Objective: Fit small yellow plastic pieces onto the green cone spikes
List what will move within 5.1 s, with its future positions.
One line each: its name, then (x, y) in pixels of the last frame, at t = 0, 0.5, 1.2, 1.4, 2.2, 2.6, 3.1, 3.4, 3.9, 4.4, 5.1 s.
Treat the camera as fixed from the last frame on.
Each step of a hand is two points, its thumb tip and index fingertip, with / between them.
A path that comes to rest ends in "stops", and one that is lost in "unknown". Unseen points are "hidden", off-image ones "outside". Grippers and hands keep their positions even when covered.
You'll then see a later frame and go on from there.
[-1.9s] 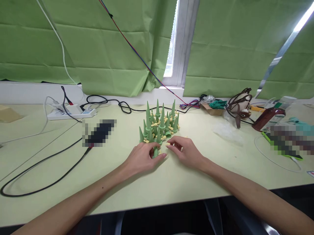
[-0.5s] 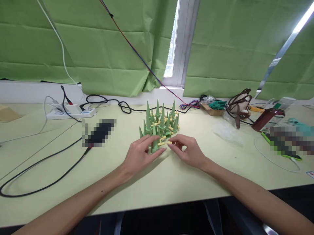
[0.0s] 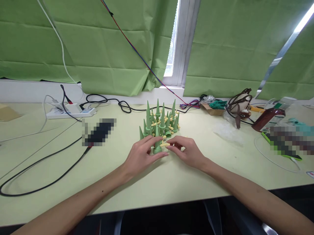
right hand: (168, 146)/(167, 146) (168, 147)/(167, 147) (168, 146)/(168, 149) (168, 145)/(169, 152) (168, 148)/(166, 147) (167, 148)/(167, 149) (168, 146)/(174, 154) (167, 149)/(166, 146) (168, 148)/(172, 151) (168, 148)/(170, 152) (167, 151)/(166, 146)

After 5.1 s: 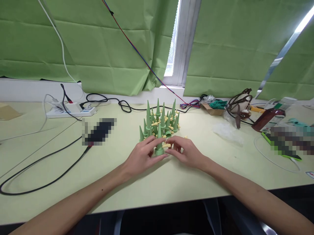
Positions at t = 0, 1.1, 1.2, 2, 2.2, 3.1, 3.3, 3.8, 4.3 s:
right hand: (167, 150)/(166, 145) (168, 149)/(167, 147) (167, 150)/(167, 148) (167, 149)/(167, 149) (167, 148)/(168, 151) (168, 149)/(169, 152) (168, 148)/(172, 154) (167, 150)/(168, 149) (168, 149)/(171, 153)

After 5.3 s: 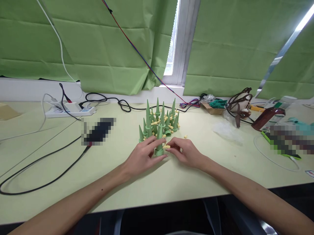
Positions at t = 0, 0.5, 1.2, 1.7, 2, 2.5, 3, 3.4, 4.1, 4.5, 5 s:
green plastic cone spike: (159, 145) (160, 145) (160, 145) (160, 146) (160, 146) (161, 150) (167, 153) (176, 140) (174, 134) stops
small yellow plastic valve: (166, 147) (167, 148) (166, 148) (167, 149) (166, 149) (168, 152) (173, 158) (178, 145) (171, 138) stops
left hand: (165, 154)/(166, 142) (166, 155)/(166, 143) (166, 155)/(166, 142) (166, 155)/(167, 143) (166, 155)/(166, 143) (167, 160)/(169, 148) (168, 167)/(174, 154) (164, 146)/(164, 146) (160, 138)/(160, 147) stops
right hand: (168, 149)/(169, 151) (167, 149)/(170, 153) (168, 150)/(169, 151) (168, 151)/(171, 153) (167, 152)/(171, 154) (167, 144)/(168, 141) (172, 140)/(175, 146) (178, 131)/(181, 136) (173, 125)/(176, 130) (172, 127)/(177, 133) (182, 117)/(183, 128)

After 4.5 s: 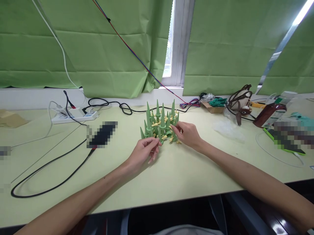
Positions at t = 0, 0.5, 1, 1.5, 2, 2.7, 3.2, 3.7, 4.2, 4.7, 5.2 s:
green plastic cone spike: hidden (177, 126) (177, 126) (177, 126) (177, 127) (168, 143) (160, 146) (161, 144) (160, 144) stops
left hand: (161, 138)/(161, 148) (161, 138)/(160, 148) (162, 139)/(161, 150) (163, 140)/(162, 151) (164, 141)/(163, 153) (165, 151)/(164, 150) (164, 152)/(158, 157) (163, 151)/(155, 156) (163, 149)/(157, 154) (161, 147)/(156, 154) (161, 147)/(158, 152)
right hand: (173, 127)/(178, 133) (182, 117)/(183, 128) (183, 130)/(187, 134) (177, 126)/(177, 124) (176, 123)/(177, 125) (168, 135)/(171, 138) (163, 148)/(161, 149) (174, 137)/(179, 144) (178, 141)/(178, 142) (178, 142)/(178, 144) (178, 142)/(181, 145)

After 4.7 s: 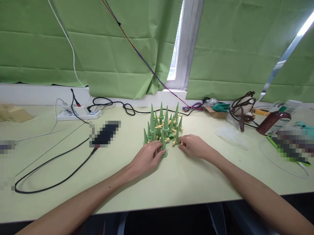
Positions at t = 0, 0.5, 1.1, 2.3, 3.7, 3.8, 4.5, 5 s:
small yellow plastic valve: (181, 143) (180, 143) hidden (173, 147) (169, 147) (169, 147) (175, 141) (175, 141)
left hand: (164, 149)/(159, 156) (165, 149)/(162, 154) (163, 147)/(162, 150) (167, 153)/(167, 150) (167, 148)/(168, 153) (167, 148)/(168, 153) (161, 142)/(158, 141) (165, 146)/(163, 144)
right hand: (181, 145)/(181, 147) (181, 145)/(184, 149) (179, 149)/(181, 153) (173, 143)/(173, 147) (171, 147)/(170, 148) (171, 147)/(170, 149) (175, 140)/(176, 145) (174, 141)/(176, 144)

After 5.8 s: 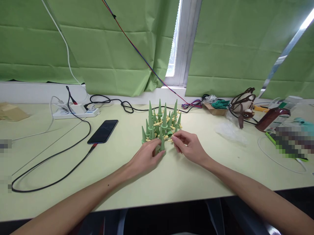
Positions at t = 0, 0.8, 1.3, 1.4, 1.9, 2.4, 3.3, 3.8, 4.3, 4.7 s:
green plastic cone spike: (162, 142) (160, 141) (160, 141) (161, 141) (162, 143) (163, 144) (162, 145) (167, 138) (168, 150) (168, 152)
small yellow plastic valve: (172, 138) (172, 141) (172, 141) (172, 141) (168, 143) (167, 143) (168, 143) (174, 138) (171, 142) (170, 146)
left hand: (164, 151)/(158, 154) (164, 138)/(159, 146) (164, 139)/(157, 146) (163, 140)/(158, 147) (166, 143)/(160, 148) (166, 145)/(159, 149) (166, 150)/(166, 147) (165, 146)/(162, 137) (168, 143)/(166, 144) (169, 148)/(166, 141)

